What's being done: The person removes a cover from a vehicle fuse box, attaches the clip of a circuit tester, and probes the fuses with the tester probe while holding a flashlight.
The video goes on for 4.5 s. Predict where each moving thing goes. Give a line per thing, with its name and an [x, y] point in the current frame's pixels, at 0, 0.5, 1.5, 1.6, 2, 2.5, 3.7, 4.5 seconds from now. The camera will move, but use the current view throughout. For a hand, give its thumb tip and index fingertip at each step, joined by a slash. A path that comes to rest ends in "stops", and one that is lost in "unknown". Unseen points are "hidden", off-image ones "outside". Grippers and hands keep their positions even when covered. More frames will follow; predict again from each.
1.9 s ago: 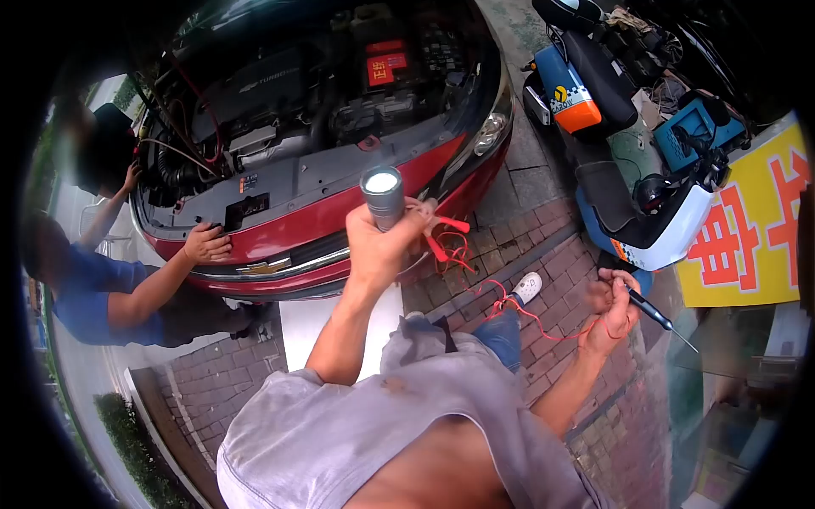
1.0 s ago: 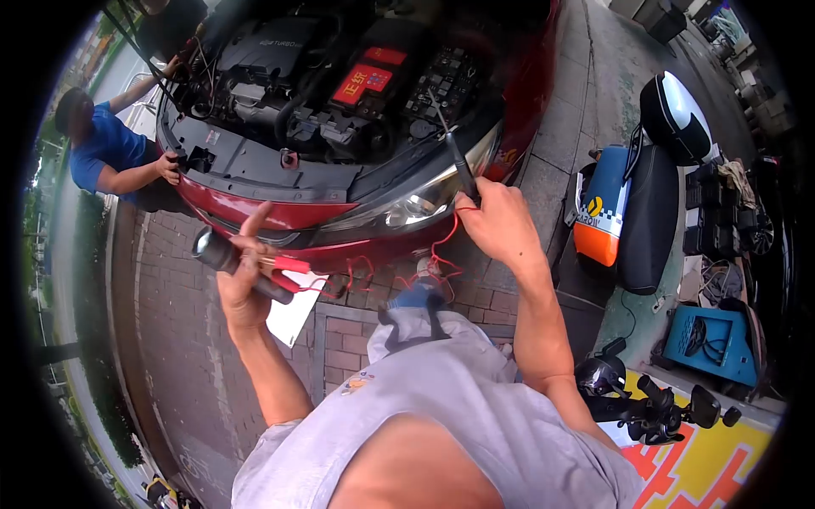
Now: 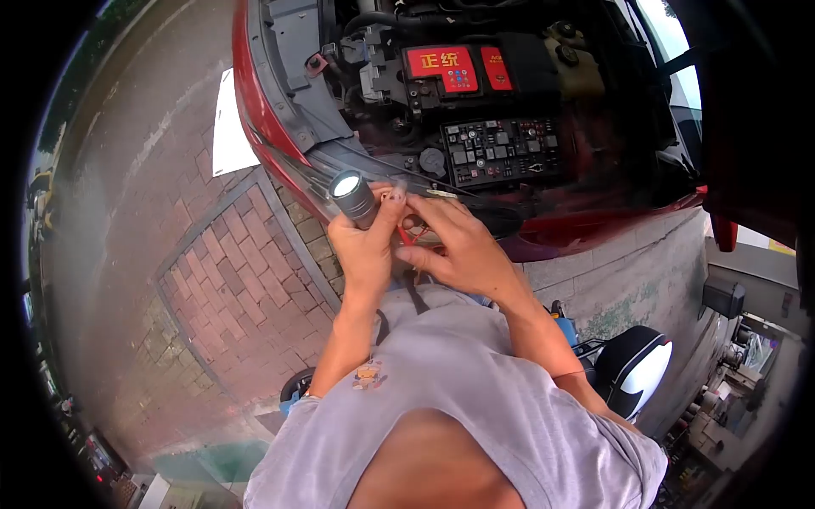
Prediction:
silver metal flashlight: [362, 210] [344, 178] [372, 168] [382, 172] [412, 186] [446, 227] [454, 218] [434, 210]
circuit tester with red clip and wire: [406, 232] [386, 204] [409, 202] [416, 206] [445, 221] [477, 255] [482, 253] [469, 247]
left hand: [399, 194]/[400, 192] [371, 167]/[375, 170] [403, 161]/[405, 164] [412, 165]/[414, 168] [442, 180]/[442, 183] [476, 217]/[471, 219] [480, 217]/[475, 215] [456, 201]/[451, 204]
right hand: [408, 247]/[410, 207] [530, 84]/[558, 85] [542, 80]/[552, 75] [541, 94]/[553, 75] [538, 101]/[546, 79] [539, 97]/[544, 75] [551, 99]/[548, 98] [538, 97]/[546, 94]

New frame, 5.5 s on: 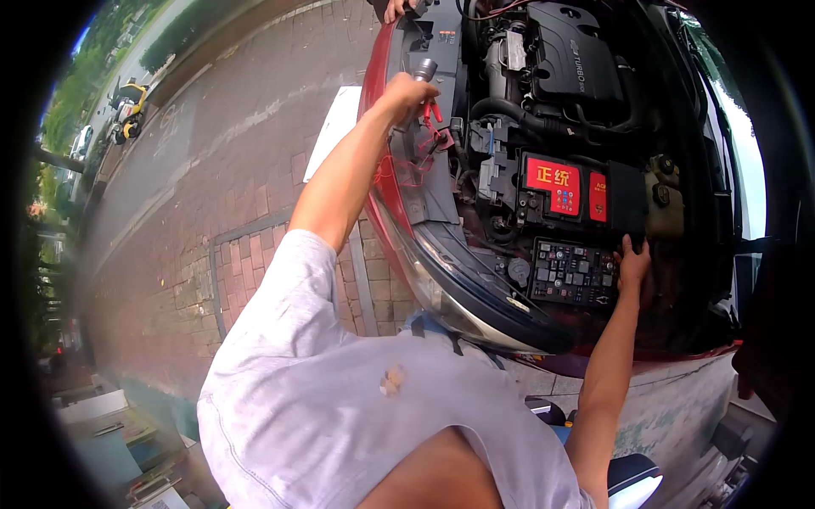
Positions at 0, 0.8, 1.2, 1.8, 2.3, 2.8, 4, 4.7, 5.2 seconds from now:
silver metal flashlight: [418, 84] [434, 81] [428, 80] [420, 83] [412, 90] [415, 83] [420, 77] [411, 83] [412, 70]
left hand: [435, 94]/[425, 98] [428, 85]/[421, 81] [426, 86]/[420, 85] [429, 86]/[413, 85] [424, 83]/[406, 82] [416, 64]/[425, 77] [425, 81]/[419, 86] [416, 63]/[413, 64] [471, 89]/[463, 74]

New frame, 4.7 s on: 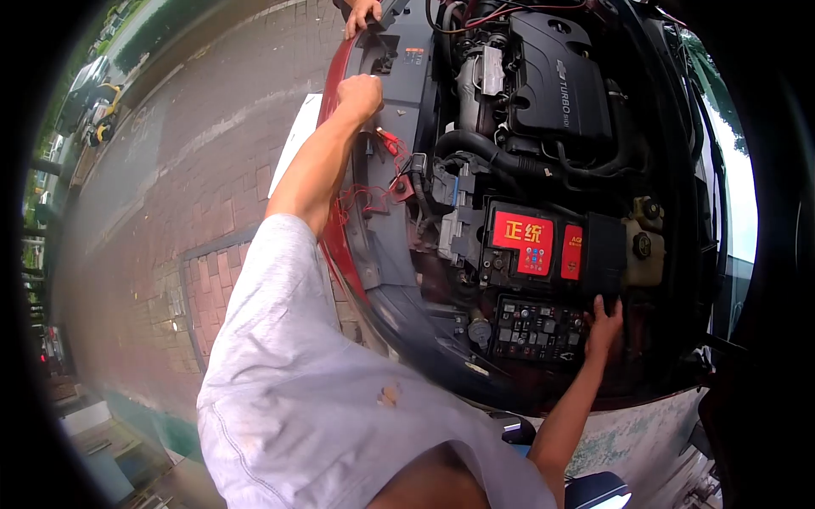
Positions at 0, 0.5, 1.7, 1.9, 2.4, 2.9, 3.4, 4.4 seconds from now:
left hand: [373, 95]/[370, 94] [432, 138]/[424, 116] [586, 300]/[609, 276] [583, 299]/[608, 276] [590, 296]/[604, 274] [590, 300]/[604, 279] [593, 293]/[599, 273] [589, 277]/[595, 262]
right hand: [599, 295]/[611, 290] [602, 299]/[610, 291] [623, 278]/[609, 287] [622, 277]/[608, 286] [624, 286]/[616, 287] [630, 303]/[623, 296] [614, 306]/[622, 293] [602, 301]/[614, 279]

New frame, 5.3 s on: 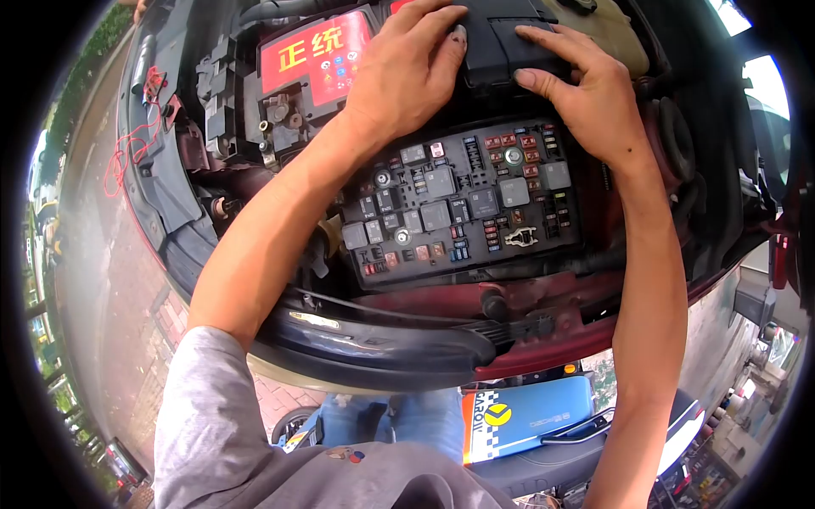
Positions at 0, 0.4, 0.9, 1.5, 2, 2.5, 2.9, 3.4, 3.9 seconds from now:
left hand: [458, 38]/[462, 9] [461, 34]/[456, 16] [466, 38]/[463, 14] [513, 120]/[502, 108] [476, 92]/[506, 93] [483, 98]/[504, 99] [518, 117]/[508, 98] [527, 108]/[520, 87] [519, 104]/[521, 90]
right hand: [525, 74]/[526, 32] [561, 39]/[549, 50] [569, 40]/[562, 54] [572, 47]/[566, 64] [556, 30]/[544, 52] [537, 17]/[529, 42] [533, 17]/[533, 46] [559, 21]/[544, 35] [528, 6]/[526, 35]

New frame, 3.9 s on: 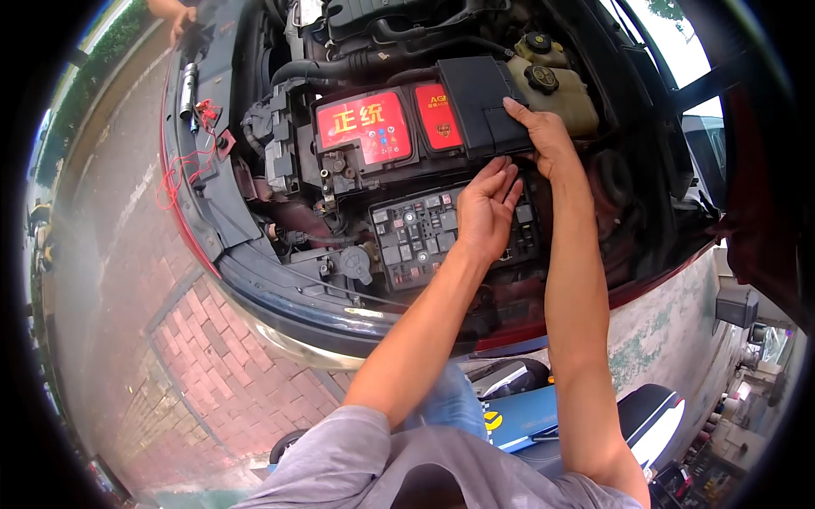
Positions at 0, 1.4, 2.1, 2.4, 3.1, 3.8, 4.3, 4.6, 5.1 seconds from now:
black plastic battery fuse cover: [484, 103] [484, 103] [484, 103] [488, 105] [484, 99] [486, 89] [491, 87] [491, 83] [485, 81]
left hand: [499, 171]/[501, 158] [508, 165]/[508, 158] [508, 168]/[503, 156] [506, 150]/[505, 151] [508, 135]/[511, 142] [507, 127]/[516, 102] [493, 85]/[481, 77] [496, 92]/[477, 91] [497, 95]/[475, 101]
right hand: [508, 101]/[506, 118] [510, 110]/[504, 122] [510, 111]/[506, 123] [511, 111]/[505, 122] [521, 103]/[510, 117] [538, 93]/[522, 116] [541, 144]/[537, 137] [535, 268]/[538, 254] [182, 95]/[209, 67]

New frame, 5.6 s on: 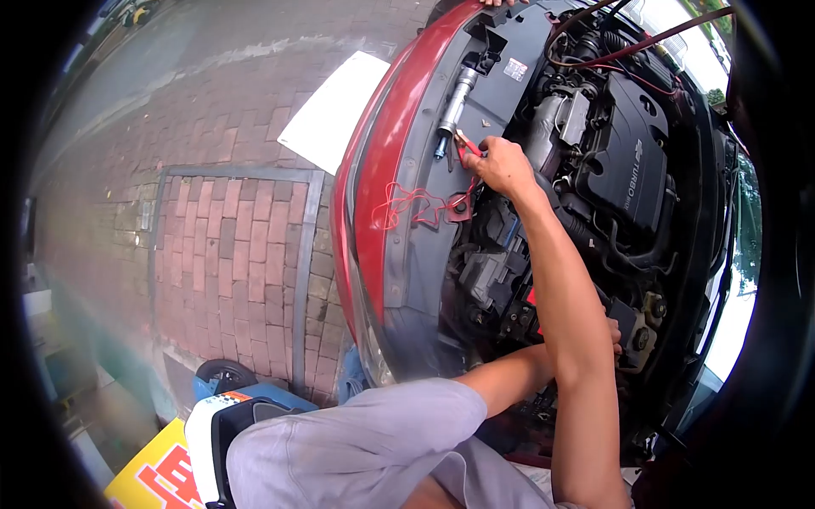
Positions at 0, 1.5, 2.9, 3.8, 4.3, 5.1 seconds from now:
circuit tester with red clip and wire: [458, 148] [462, 150] [601, 489] [609, 436] [604, 425] [600, 380]
left hand: [616, 354]/[603, 345] [614, 354]/[607, 341] [620, 353]/[610, 338] stops
right hand: [469, 158]/[484, 154] [465, 152]/[473, 156] [595, 494]/[604, 479] [605, 442]/[617, 437] [607, 428]/[616, 420] [596, 383]/[606, 380]

